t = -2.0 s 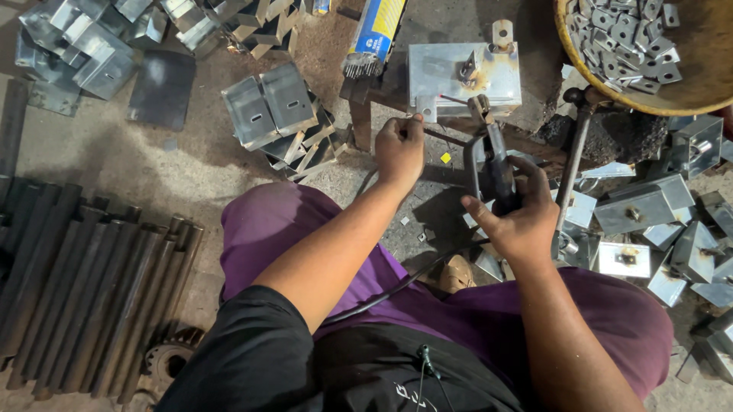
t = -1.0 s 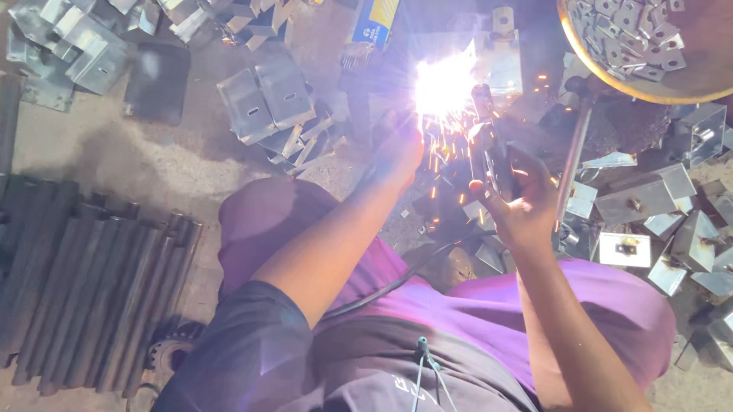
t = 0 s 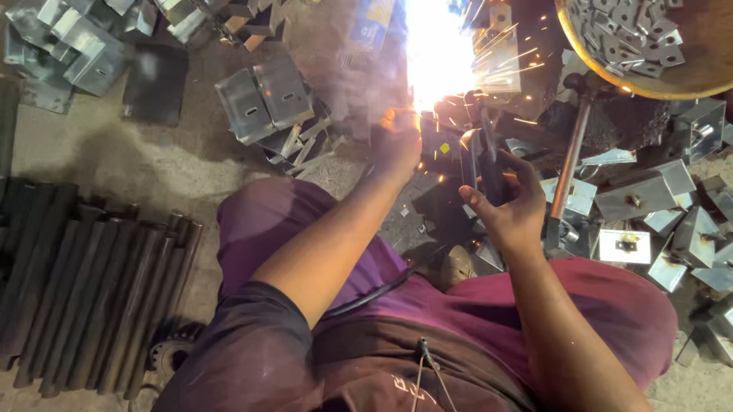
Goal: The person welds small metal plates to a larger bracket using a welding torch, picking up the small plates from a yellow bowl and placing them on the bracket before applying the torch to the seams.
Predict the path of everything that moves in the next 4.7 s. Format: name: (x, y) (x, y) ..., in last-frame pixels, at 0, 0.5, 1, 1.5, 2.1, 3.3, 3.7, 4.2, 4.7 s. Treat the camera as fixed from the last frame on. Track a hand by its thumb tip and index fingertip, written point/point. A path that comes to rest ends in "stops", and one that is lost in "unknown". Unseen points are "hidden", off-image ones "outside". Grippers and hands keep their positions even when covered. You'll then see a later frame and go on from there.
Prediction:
black welding electrode holder: (486, 153) (483, 155) (512, 135) (433, 161) (432, 157) (436, 156) (442, 156) (443, 155) outside
short welding electrode stub: hidden hidden (494, 63) (415, 93) hidden hidden hidden hidden hidden
left hand: (412, 120)/(405, 109) (414, 110)/(414, 117) (414, 105)/(416, 120) (471, 226)/(473, 212) (467, 238)/(477, 227) (464, 237)/(475, 228) (464, 237)/(476, 228) (462, 234)/(473, 226) (458, 269)/(456, 252)
right hand: (462, 191)/(498, 155) (463, 192)/(496, 156) (502, 176)/(525, 135) (452, 209)/(452, 185) (442, 200)/(437, 178) (442, 193)/(441, 171) (447, 189)/(453, 167) (451, 185)/(453, 164) outside

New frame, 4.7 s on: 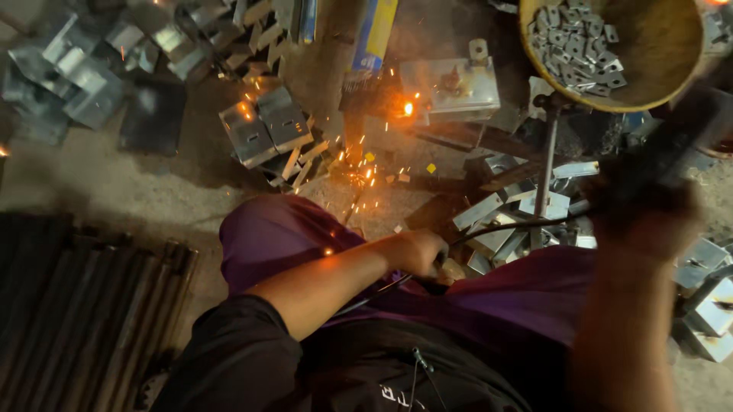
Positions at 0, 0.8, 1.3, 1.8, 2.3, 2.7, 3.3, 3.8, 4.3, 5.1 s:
black welding electrode holder: (664, 149) (604, 375) hidden hidden hidden hidden hidden hidden hidden hidden
galvanized box bracket: (450, 88) (456, 99) (511, 169) outside hidden hidden hidden hidden hidden hidden
galvanized box bracket: hidden hidden (549, 268) (549, 268) (549, 268) (549, 268) (549, 268) (556, 258) (514, 268) (462, 134)
left hand: (441, 282)/(438, 266) (450, 118)/(457, 127) (483, 157)/(475, 167) outside/(725, 1) (546, 123)/(537, 114) (493, 151)/(480, 145) (502, 150)/(487, 143) (509, 151)/(492, 144) (508, 149)/(492, 147) (427, 176)/(410, 96)
right hand: (687, 184)/(656, 158) (623, 352)/(599, 350) (642, 381)/(630, 382) (673, 410)/outside (685, 385)/(672, 386) (598, 254)/(595, 254) (498, 277)/(504, 280) (533, 273)/(542, 262) (543, 296)/(556, 266) (504, 134)/(519, 124)

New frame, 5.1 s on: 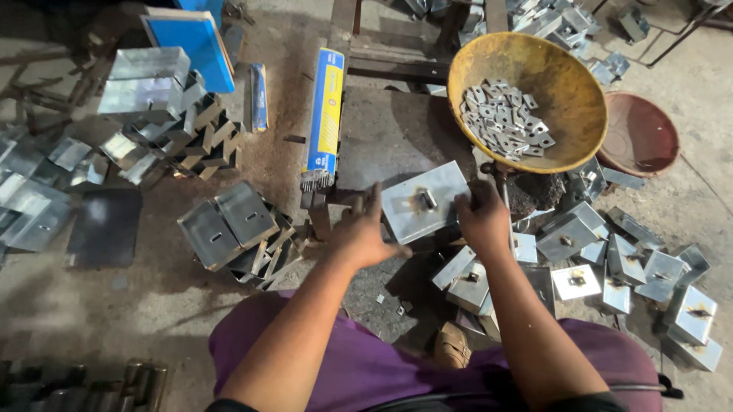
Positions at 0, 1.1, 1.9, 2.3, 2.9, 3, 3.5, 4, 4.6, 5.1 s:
galvanized box bracket: (425, 203) (420, 194) (426, 198) (410, 193) stops
small metal plate with hole: hidden hidden hidden hidden hidden hidden hidden hidden (458, 239) (434, 218)
left hand: (405, 248)/(373, 181) (380, 228)/(380, 158) (389, 203)/(382, 145) (394, 192)/(388, 152) (399, 194)/(397, 161) (399, 195)/(398, 163) (406, 186)/(402, 168) (440, 219)/(441, 226) (447, 248)/(440, 246) (424, 226)/(421, 231)
right hand: (460, 196)/(470, 186) (460, 203)/(466, 194) (526, 146)/(531, 139) (511, 149)/(510, 132) (481, 123)/(499, 127) (475, 128)/(495, 129) (497, 138)/(502, 128) (453, 205)/(455, 190) (568, 268)/(597, 254) (599, 329)/(597, 338)

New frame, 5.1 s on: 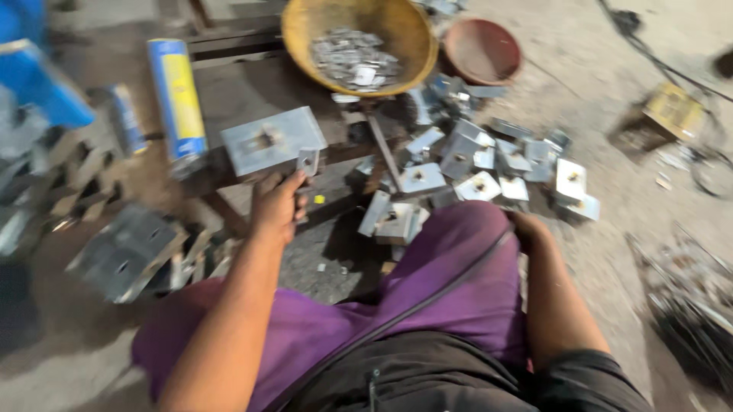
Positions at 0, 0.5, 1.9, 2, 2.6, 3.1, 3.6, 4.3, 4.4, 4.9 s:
black welding electrode holder: hidden (535, 91) (302, 195) (300, 196) (300, 198) (300, 199) (304, 198) (311, 170) (301, 190) (286, 229)
small metal plate with hole: (307, 162) (189, 208) (140, 213) hidden hidden hidden hidden (159, 231) stops
left hand: (300, 173)/(301, 179) (254, 187)/(256, 190) (256, 187)/(262, 199) (255, 188)/(261, 197) (252, 189)/(253, 195) (251, 188)/(257, 200) (254, 190)/(255, 195) (291, 201)/(294, 214) (323, 222)/(319, 229) (349, 264)/(346, 255)
right hand: (498, 204)/(501, 213) (534, 100)/(525, 95) (319, 215)/(318, 215) (317, 216)/(315, 217) (321, 216)/(319, 220) (315, 217)/(311, 223) (315, 216)/(312, 222) (331, 222)/(317, 200) (336, 241)/(321, 231) (318, 266)/(308, 264)

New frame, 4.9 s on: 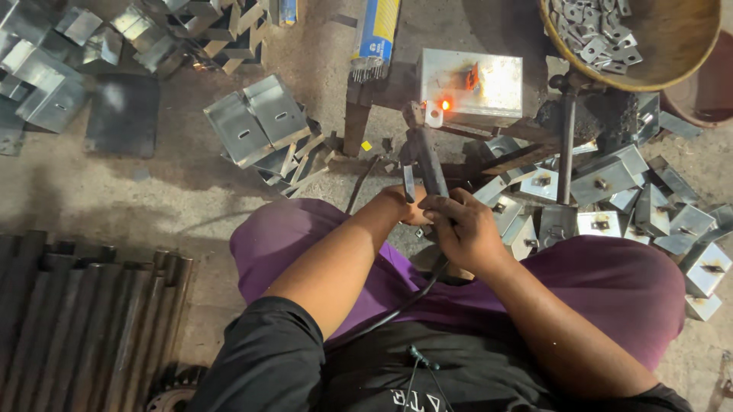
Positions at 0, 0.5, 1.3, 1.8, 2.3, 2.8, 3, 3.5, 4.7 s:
black welding electrode holder: (426, 160) (426, 162) (422, 161) (428, 159) (574, 76) (654, 112) (625, 102) (606, 109) (523, 88)
galvanized box bracket: (472, 84) (472, 84) (472, 84) (472, 84) (472, 84) (456, 79) (449, 83) (445, 94) (455, 79)
small metal plate with hole: (433, 114) (433, 114) hidden hidden hidden hidden hidden (528, 51) hidden
short welding electrode stub: hidden hidden hidden hidden hidden outside (661, 18) hidden hidden
left hand: (430, 220)/(429, 210) (431, 219)/(426, 208) (435, 214)/(433, 204) (418, 220)/(416, 207) (443, 216)/(432, 200) (453, 63)/(430, 56) (438, 62)/(432, 54) (434, 71)/(438, 75) (403, 188)/(404, 165)
right hand: (436, 213)/(427, 206) (438, 207)/(425, 194) (424, 216)/(428, 196) (431, 204)/(425, 186) (560, 157)/(576, 134) (634, 145)/(626, 116) (642, 134)/(614, 119) (618, 127)/(590, 125) (514, 113)/(529, 91)

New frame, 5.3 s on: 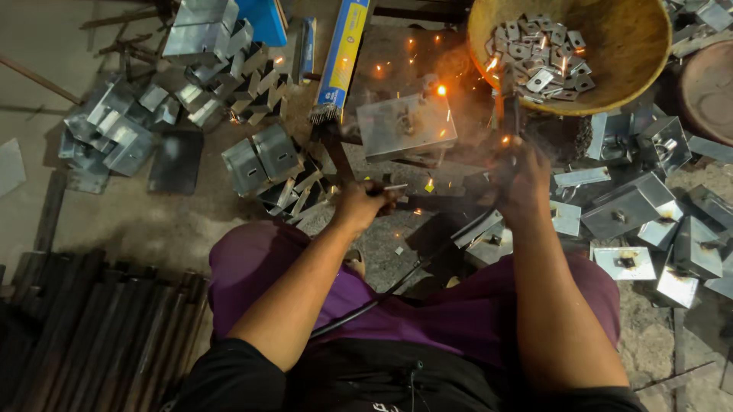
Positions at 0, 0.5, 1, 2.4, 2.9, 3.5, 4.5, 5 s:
black welding electrode holder: (506, 128) (495, 154) (470, 205) (529, 189) (509, 192) (510, 198) (526, 183) (539, 179)
small metal plate with hole: (394, 189) (376, 169) (328, 184) hidden hidden hidden hidden hidden
short welding electrode stub: hidden (469, 92) (420, 198) hidden hidden hidden hidden hidden
long welding electrode rod: hidden hidden hidden (321, 155) (263, 226) (453, 192) (464, 179) (480, 161)
left hand: (393, 194)/(392, 193) (365, 165)/(369, 169) (318, 151)/(318, 156) (319, 202)/(310, 198) (223, 169)/(224, 167) (432, 212)/(427, 208) (436, 208)/(425, 204) (425, 189)/(393, 194)
right hand: (513, 142)/(507, 132) (514, 169)/(497, 161) (469, 221)/(486, 189) (506, 207)/(541, 177) (487, 215)/(510, 178) (492, 216)/(513, 187) (507, 204)/(524, 175) (520, 199)/(519, 177)

